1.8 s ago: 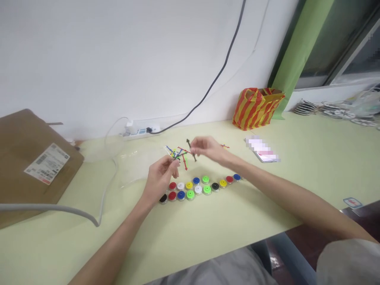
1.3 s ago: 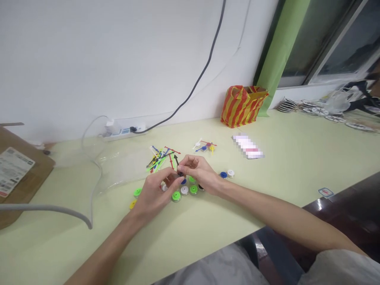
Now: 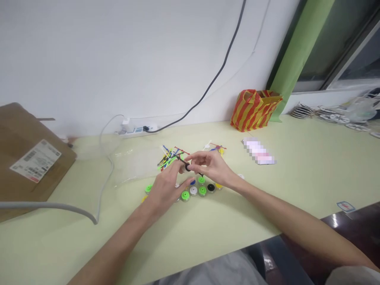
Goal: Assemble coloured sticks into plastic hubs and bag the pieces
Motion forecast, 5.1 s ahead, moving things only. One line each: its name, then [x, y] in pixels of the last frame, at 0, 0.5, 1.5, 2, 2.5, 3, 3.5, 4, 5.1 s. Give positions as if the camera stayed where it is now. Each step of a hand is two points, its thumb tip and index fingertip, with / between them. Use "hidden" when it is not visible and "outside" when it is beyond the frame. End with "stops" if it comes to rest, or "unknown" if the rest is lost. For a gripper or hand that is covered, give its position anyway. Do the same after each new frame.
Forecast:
black plastic hub: [188, 167] [219, 139] hidden hidden hidden [212, 160] stops
black arrow stick: [188, 165] [217, 136] hidden hidden hidden [211, 160] stops
green plastic hub: [201, 180] [201, 180] [201, 171] [174, 160] [159, 162] [163, 158] [184, 172] [180, 165] [206, 149]
green arrow stick: hidden hidden hidden hidden hidden [174, 150] [182, 163] [183, 168] [202, 150]
left hand: [192, 176]/[189, 166] [175, 168]/[182, 153] [172, 170]/[183, 168] [179, 162]/[181, 157] [162, 154]/[164, 163] [164, 155]/[164, 165] [186, 168]/[184, 176] [181, 166]/[183, 173] [167, 156]/[173, 164]
right hand: [188, 165]/[186, 161] [219, 141]/[217, 142] [205, 174]/[202, 176] [177, 159]/[177, 161] [185, 159]/[181, 161] [185, 146]/[183, 150] [184, 170]/[190, 167] [186, 171]/[182, 169] [206, 149]/[206, 151]

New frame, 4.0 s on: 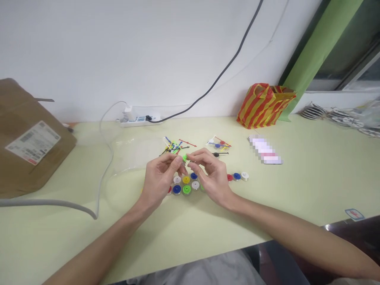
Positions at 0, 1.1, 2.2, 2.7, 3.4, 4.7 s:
green plastic hub: [185, 158] [212, 143] hidden hidden hidden [204, 152]
green arrow stick: [186, 161] [207, 144] hidden hidden hidden [204, 153]
clear plastic bag: [137, 153] [137, 153] [137, 153] [137, 149] [183, 151] [152, 149]
smartphone: [265, 150] [265, 150] [265, 150] [265, 150] [265, 150] [258, 137]
left hand: [185, 158]/[186, 166] [170, 147]/[176, 155] [141, 143]/[144, 144] [143, 154]/[133, 144] [168, 162]/[195, 157] [158, 148]/[162, 148]
right hand: [190, 164]/[186, 162] [212, 143]/[211, 145] [208, 150]/[202, 149] [208, 150]/[206, 152] [197, 153]/[189, 141] [254, 145]/[260, 128]

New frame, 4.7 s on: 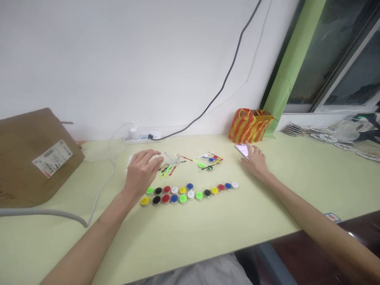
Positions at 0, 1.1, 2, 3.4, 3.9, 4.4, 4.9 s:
green plastic hub: [201, 165] [201, 165] [206, 155] [192, 170] [187, 180] [179, 176] [189, 175]
green arrow stick: [202, 166] [202, 166] [201, 156] [190, 171] [189, 179] [180, 175] [186, 174]
clear plastic bag: [156, 161] [163, 160] [158, 164] [179, 168] [185, 182] [180, 180] [183, 174]
left hand: [160, 160]/[164, 161] [167, 168]/[171, 168] [167, 167]/[171, 168] [177, 174]/[183, 167] [189, 184]/[190, 174] [183, 178]/[183, 174] [178, 175]/[184, 171]
right hand: [243, 158]/[247, 143] [203, 165]/[204, 169] [206, 161]/[208, 162] [203, 171]/[193, 170] [200, 182]/[198, 189] [190, 191]/[186, 175] [200, 178]/[198, 181]

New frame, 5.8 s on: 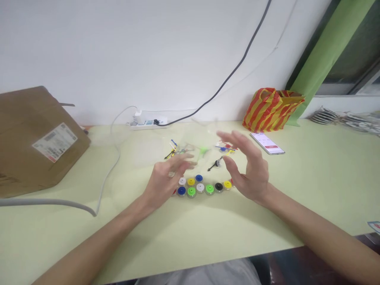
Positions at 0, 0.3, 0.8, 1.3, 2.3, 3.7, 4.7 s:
black plastic hub: [218, 163] [217, 163] [214, 149] [222, 145] [196, 167] [188, 152] [203, 180]
black arrow stick: [216, 164] [214, 164] [212, 149] [223, 145] [196, 167] [191, 151] [209, 187]
green plastic hub: [203, 151] [184, 140] [179, 144] [172, 151] [198, 173] [182, 158] [193, 187]
green arrow stick: [200, 152] [182, 145] [175, 138] [172, 154] hidden [177, 161] hidden
clear plastic bag: [195, 148] [171, 128] [174, 135] [186, 152] [204, 171] [192, 144] [207, 179]
blue hub with stick: [223, 149] [223, 149] [223, 149] [223, 149] hidden [231, 133] [197, 169]
left hand: [190, 164]/[194, 157] [179, 150]/[180, 147] [173, 150]/[168, 156] [168, 153]/[172, 151] [199, 176]/[198, 156] [177, 155]/[181, 152] [198, 174]/[201, 165]
right hand: [227, 157]/[231, 135] [224, 160]/[218, 160] [227, 152]/[222, 155] [239, 143]/[232, 147] [217, 169]/[207, 168] [246, 131]/[236, 133] [216, 167]/[209, 174]

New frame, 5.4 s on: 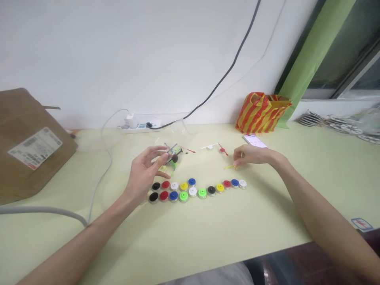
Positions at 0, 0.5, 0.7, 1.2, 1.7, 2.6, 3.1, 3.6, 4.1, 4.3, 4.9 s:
black plastic hub: [175, 158] [174, 155] [176, 155] [183, 160] [180, 160] [185, 167] [187, 170] [186, 169] [189, 181] [187, 178] [193, 188]
black arrow stick: [178, 154] [178, 151] [180, 150] [187, 158] [185, 156] [190, 164] [192, 167] [191, 167] [195, 181] [193, 178] [200, 189]
green plastic hub: [171, 165] [171, 163] [172, 163] [178, 167] [175, 166] [178, 173] [180, 175] [178, 175] [181, 186] [179, 183] [184, 194]
clear plastic bag: [172, 143] [173, 139] [174, 140] [183, 147] [183, 145] [190, 152] [193, 156] [193, 156] [199, 168] [197, 166] [201, 178]
blue hub with stick: [166, 155] [165, 152] [166, 154] [173, 157] [170, 156] [175, 161] [178, 164] [177, 162] [183, 171] [181, 168] [187, 177]
yellow hub with stick: [233, 165] [234, 165] [233, 167] [199, 186] [200, 182] [221, 137] [217, 141] [208, 151] [200, 162] [197, 165] [192, 170]
left hand: [169, 155]/[168, 150] [171, 157]/[167, 152] [172, 158]/[167, 153] [177, 163]/[174, 156] [175, 161]/[171, 156] [179, 166]/[175, 157] [180, 168]/[177, 158] [180, 167]/[177, 157] [184, 177]/[183, 166] [182, 174]/[181, 163] [188, 182]/[189, 166]
right hand: [236, 164]/[238, 163] [246, 166]/[236, 160] [238, 173]/[237, 168] [227, 157]/[226, 158] [203, 184]/[198, 181] [225, 139]/[219, 135] [219, 145]/[220, 141] [211, 156]/[213, 153] [207, 164]/[209, 172] [211, 160]/[213, 163] [203, 172]/[212, 172]

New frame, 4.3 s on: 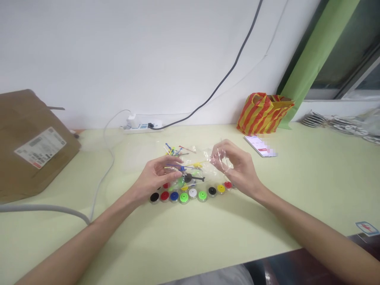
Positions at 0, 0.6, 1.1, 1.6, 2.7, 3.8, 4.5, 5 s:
black plastic hub: [188, 178] [194, 188] [168, 159] [167, 162] [179, 179] [182, 178] [184, 186] [176, 171]
black arrow stick: [194, 178] [201, 189] [176, 157] [172, 160] [186, 180] [189, 175] [192, 186] [181, 168]
green plastic hub: [180, 183] [184, 194] [164, 166] [160, 167] [171, 182] [175, 184] [177, 191] [168, 178]
green arrow stick: hidden [178, 199] [160, 174] [156, 173] hidden [169, 190] [171, 195] [162, 184]
clear plastic bag: [198, 166] [201, 178] [171, 155] [173, 156] [187, 169] [190, 170] [192, 177] [178, 162]
blue hub with stick: [182, 169] [188, 177] [159, 156] [158, 157] [173, 167] [173, 170] [175, 176] [165, 163]
yellow hub with stick: [198, 165] [193, 170] [172, 150] [171, 149] [192, 167] [194, 169] [190, 170] [178, 160]
red hub with stick: [223, 150] [223, 150] [223, 150] [236, 140] [199, 167] [185, 166] [182, 167] [171, 158]
left hand: [183, 174]/[182, 163] [189, 183]/[190, 166] [167, 151]/[169, 149] [168, 154]/[165, 151] [182, 172]/[183, 161] [184, 172]/[185, 161] [187, 179]/[189, 167] [177, 164]/[175, 159]
right hand: [212, 160]/[214, 163] [204, 172]/[213, 172] [225, 152]/[220, 141] [237, 143]/[234, 136] [205, 162]/[204, 162] [210, 165]/[201, 157] [203, 170]/[204, 172] [218, 154]/[213, 146]

